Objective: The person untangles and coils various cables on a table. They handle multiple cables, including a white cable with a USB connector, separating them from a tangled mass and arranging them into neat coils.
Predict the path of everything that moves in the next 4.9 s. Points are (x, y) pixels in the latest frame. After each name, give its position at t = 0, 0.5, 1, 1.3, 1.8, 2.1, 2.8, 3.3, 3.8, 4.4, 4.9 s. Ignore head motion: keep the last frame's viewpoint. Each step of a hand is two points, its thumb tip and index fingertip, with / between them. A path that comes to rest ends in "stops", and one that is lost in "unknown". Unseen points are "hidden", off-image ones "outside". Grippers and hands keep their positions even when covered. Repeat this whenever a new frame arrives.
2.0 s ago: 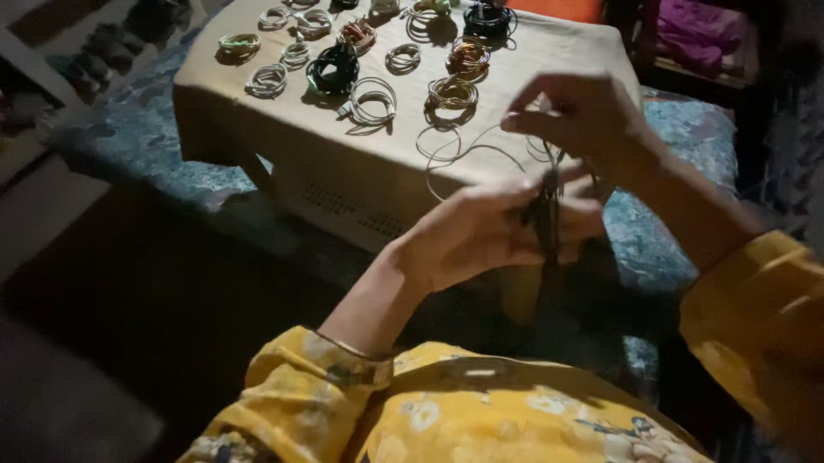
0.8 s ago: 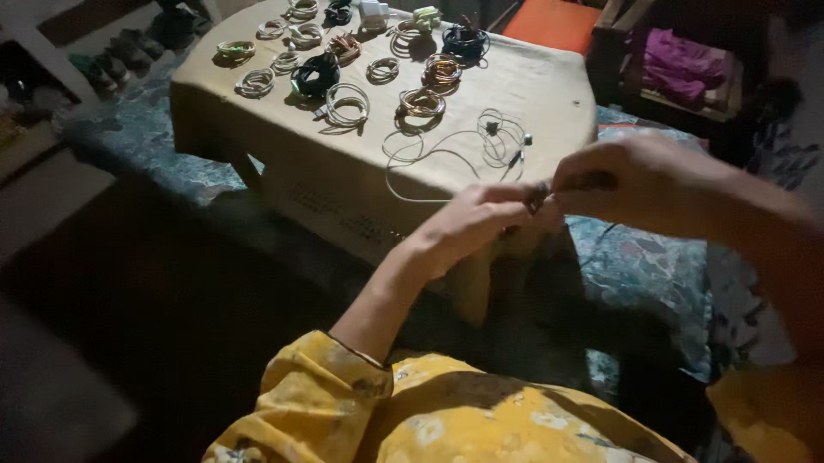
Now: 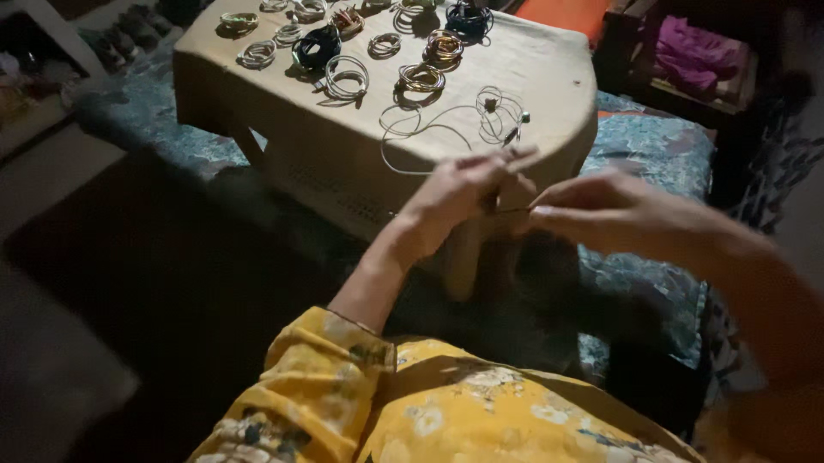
black earphone cable: (493, 197) (454, 153) (459, 175) (496, 158) (504, 177) (514, 178) (484, 165) (506, 172) (498, 165) (503, 172) (499, 162)
left hand: (503, 161)/(525, 161) (433, 122)/(468, 98) (457, 142)/(482, 152) (479, 133)/(492, 146) (489, 140)/(496, 158) (496, 151)/(507, 174) (465, 139)/(475, 156) (482, 146)/(491, 163) (481, 143)/(490, 156) (479, 146)/(492, 161) (473, 141)/(483, 158)
right hand: (541, 226)/(531, 230) (523, 215)/(517, 238) (528, 228)/(519, 227) (547, 143)/(528, 142) (532, 169)/(519, 155) (517, 189)/(510, 177) (622, 123)/(600, 124) (550, 152)/(540, 155) (531, 165)/(517, 165) (522, 184)/(525, 178) (566, 161)/(546, 171)

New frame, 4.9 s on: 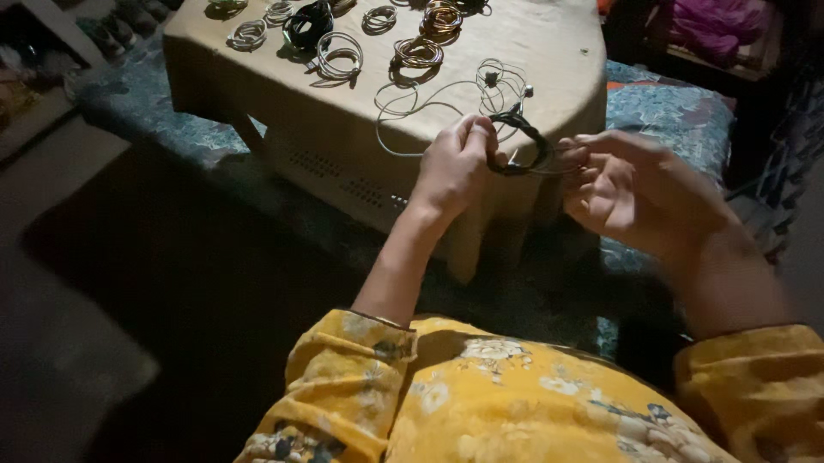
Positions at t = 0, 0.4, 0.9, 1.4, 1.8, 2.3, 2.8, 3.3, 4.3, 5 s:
black earphone cable: (515, 143) (492, 133) (522, 136) (519, 144) (515, 155) (512, 156) (476, 97) (432, 27) outside (453, 27)
left hand: (487, 119)/(498, 138) (461, 116)/(478, 124) (487, 129)/(515, 141) (485, 137)/(512, 151) (490, 141)/(514, 156) (485, 143)/(513, 153) (443, 89)/(471, 97) (404, 17)/(426, 22) outside/(466, 3) (439, 26)/(448, 44)
right hand: (589, 141)/(567, 152) (574, 164)/(556, 169) (539, 159)/(525, 154) (540, 146)/(528, 141) (528, 151)/(504, 154) (521, 178)/(519, 148) (478, 117)/(492, 104) (440, 32)/(466, 27) (450, 18)/(444, 24) (456, 23)/(447, 31)

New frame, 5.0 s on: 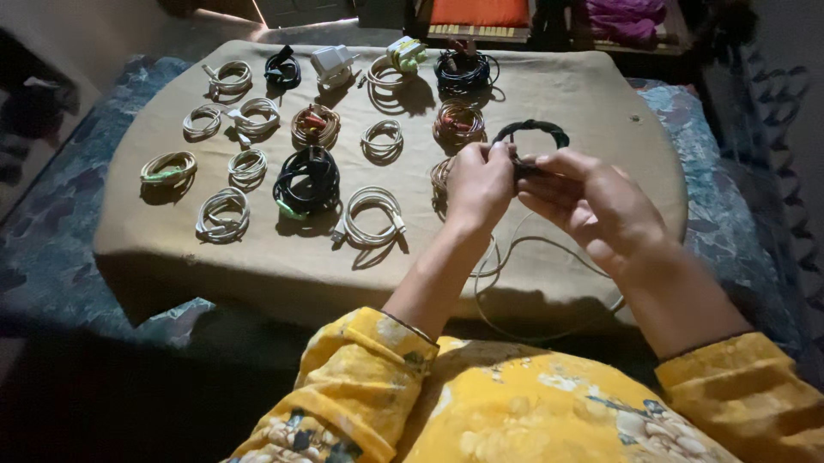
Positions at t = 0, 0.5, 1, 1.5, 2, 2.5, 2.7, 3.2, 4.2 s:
black earphone cable: (530, 148) (548, 162) (547, 163) (560, 149) (559, 148) (564, 137) (566, 145) (568, 152) (541, 139)
left hand: (500, 144)/(508, 155) (520, 168)/(533, 174) (514, 152)/(532, 167) (510, 152)/(519, 157) (531, 143)/(545, 157) (523, 155)/(534, 169) (515, 158)/(536, 172) (528, 175)/(553, 186) (526, 146)/(512, 171)
right hand: (557, 155)/(540, 162) (575, 165)/(557, 171) (577, 164)/(566, 169) (586, 158)/(581, 161) (583, 157)/(577, 162) (592, 144)/(585, 152) (592, 150)/(587, 154) (585, 155)/(585, 161) (555, 157)/(554, 154)

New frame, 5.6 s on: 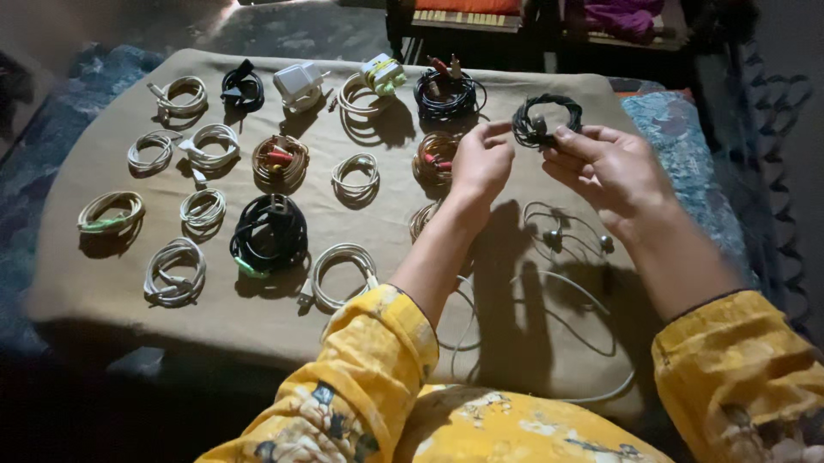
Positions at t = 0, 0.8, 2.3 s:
black earphone cable: (546, 121) (548, 144) (574, 212)
left hand: (509, 147)/(507, 126) (519, 157)/(520, 164) (543, 218)/(551, 216)
right hand: (567, 132)/(559, 134) (565, 155)/(562, 157) (592, 225)/(584, 225)

